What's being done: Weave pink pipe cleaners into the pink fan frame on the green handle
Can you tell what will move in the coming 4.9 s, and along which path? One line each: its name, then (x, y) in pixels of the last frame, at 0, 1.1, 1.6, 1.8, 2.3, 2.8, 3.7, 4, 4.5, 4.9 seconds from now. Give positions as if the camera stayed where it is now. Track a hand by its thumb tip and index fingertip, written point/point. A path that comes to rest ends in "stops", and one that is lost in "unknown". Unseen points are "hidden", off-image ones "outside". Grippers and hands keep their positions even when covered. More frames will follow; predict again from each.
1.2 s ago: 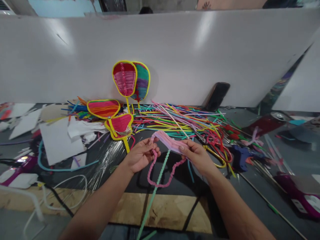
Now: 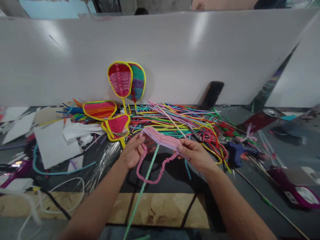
pink pipe cleaner fan frame with green handle: (156, 154) (167, 156) (166, 164) (161, 164) (158, 165) (160, 165) (162, 165) (162, 166) (157, 163) (158, 165)
left hand: (146, 139)/(147, 135) (142, 132)/(138, 123) (174, 147)/(174, 148) (170, 144)/(168, 146) (167, 144)/(167, 145) (168, 144)/(167, 146) (172, 145)/(170, 148) (173, 145)/(171, 149) (166, 141)/(165, 143) (171, 148)/(167, 148)
right hand: (178, 148)/(174, 144) (184, 140)/(183, 144) (177, 146)/(176, 152) (178, 144)/(179, 144) (168, 156)/(167, 147) (170, 159)/(173, 136) (175, 145)/(174, 148) (172, 147)/(170, 151) (172, 148)/(168, 147) (171, 150)/(169, 150)

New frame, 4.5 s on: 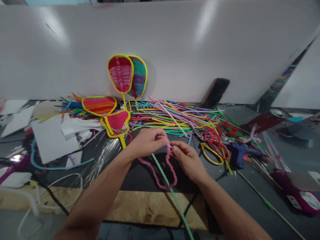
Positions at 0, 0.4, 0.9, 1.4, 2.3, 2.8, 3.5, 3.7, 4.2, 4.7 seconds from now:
left hand: (166, 140)/(165, 142) (172, 147)/(167, 147) (171, 146)/(168, 147) (175, 147)/(171, 149) (174, 146)/(170, 149) (173, 145)/(169, 147) (168, 140)/(164, 143) (167, 140)/(163, 142) (166, 139)/(163, 142) (170, 142)/(167, 144)
right hand: (173, 147)/(169, 146) (172, 150)/(169, 149) (171, 151)/(167, 150) (167, 157)/(169, 155) (172, 151)/(168, 152) (170, 155)/(168, 155) (177, 146)/(175, 148) (171, 152)/(167, 150) (169, 153)/(166, 148) (172, 149)/(170, 149)

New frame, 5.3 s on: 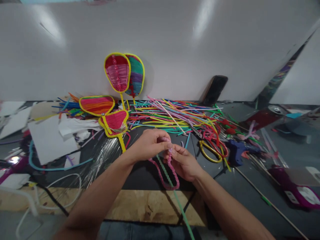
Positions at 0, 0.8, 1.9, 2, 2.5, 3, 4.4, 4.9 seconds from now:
pink pipe cleaner fan frame with green handle: (161, 163) (168, 141) (155, 147) (155, 146) (151, 143) (156, 139) (157, 135) (157, 134)
right hand: (171, 150)/(168, 152) (184, 136)/(181, 135) (166, 152)/(165, 151) (166, 152)/(166, 152) (166, 148)/(163, 150) (163, 152)/(164, 153) (159, 159)/(160, 160) (160, 157)/(161, 159)

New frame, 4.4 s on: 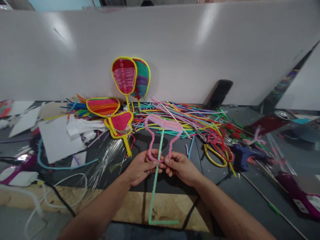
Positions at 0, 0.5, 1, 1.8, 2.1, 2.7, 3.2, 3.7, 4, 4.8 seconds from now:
pink pipe cleaner fan frame with green handle: (162, 137) (163, 137) (162, 136) (163, 138) (166, 140) (176, 155) (162, 164) (129, 117) (129, 95) (139, 106)
left hand: (160, 163)/(158, 155) (161, 161)/(159, 155) (162, 162)/(159, 160) (163, 161)/(158, 160) (164, 163)/(160, 161) (168, 183)/(163, 177) (156, 196)/(152, 192) (138, 139)/(135, 138) (139, 118)/(135, 117) (144, 130)/(141, 128)
right hand: (165, 161)/(165, 162) (165, 159)/(166, 162) (165, 160)/(166, 163) (177, 145)/(173, 146) (176, 146)/(176, 148) (192, 133)/(187, 135) (166, 147)/(168, 149) (171, 135)/(167, 135) (155, 159)/(152, 151) (161, 131)/(159, 127)

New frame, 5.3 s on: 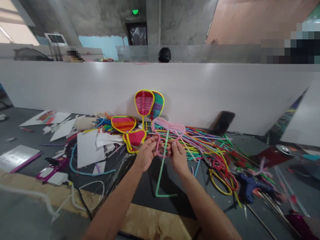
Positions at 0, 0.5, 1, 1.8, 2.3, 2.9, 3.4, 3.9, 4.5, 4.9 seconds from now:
pink pipe cleaner fan frame with green handle: (166, 137) (166, 140) (163, 141) (161, 141) stops
left hand: (158, 143)/(158, 139) (160, 144)/(159, 146) (158, 147)/(157, 150) (156, 147)/(155, 149) (155, 145)/(155, 147) (154, 144)/(153, 145) (152, 143)/(152, 143) (152, 145)/(151, 146) stops

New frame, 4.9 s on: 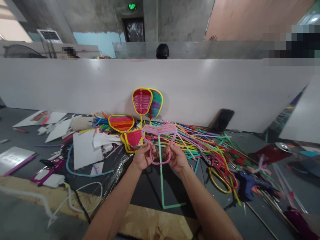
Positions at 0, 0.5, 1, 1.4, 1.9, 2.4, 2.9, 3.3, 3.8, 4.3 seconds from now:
pink pipe cleaner fan frame with green handle: (159, 141) (161, 140) (164, 150) (164, 150) (166, 150) (168, 151) (162, 145) (163, 145) (160, 147) (161, 147)
left hand: (152, 145)/(151, 145) (158, 149)/(157, 140) (169, 172)/(158, 145) (168, 171)/(159, 147) (172, 172)/(160, 148) (173, 173)/(162, 149) (168, 164)/(155, 142) (160, 154)/(159, 145) (153, 149)/(152, 148) (154, 148)/(152, 149)
right hand: (170, 144)/(169, 145) (171, 143)/(170, 143) (175, 153)/(175, 153) (178, 154)/(174, 151) (177, 155)/(173, 154) (179, 154)/(175, 153) (170, 162)/(171, 161) (166, 164)/(168, 167) stops

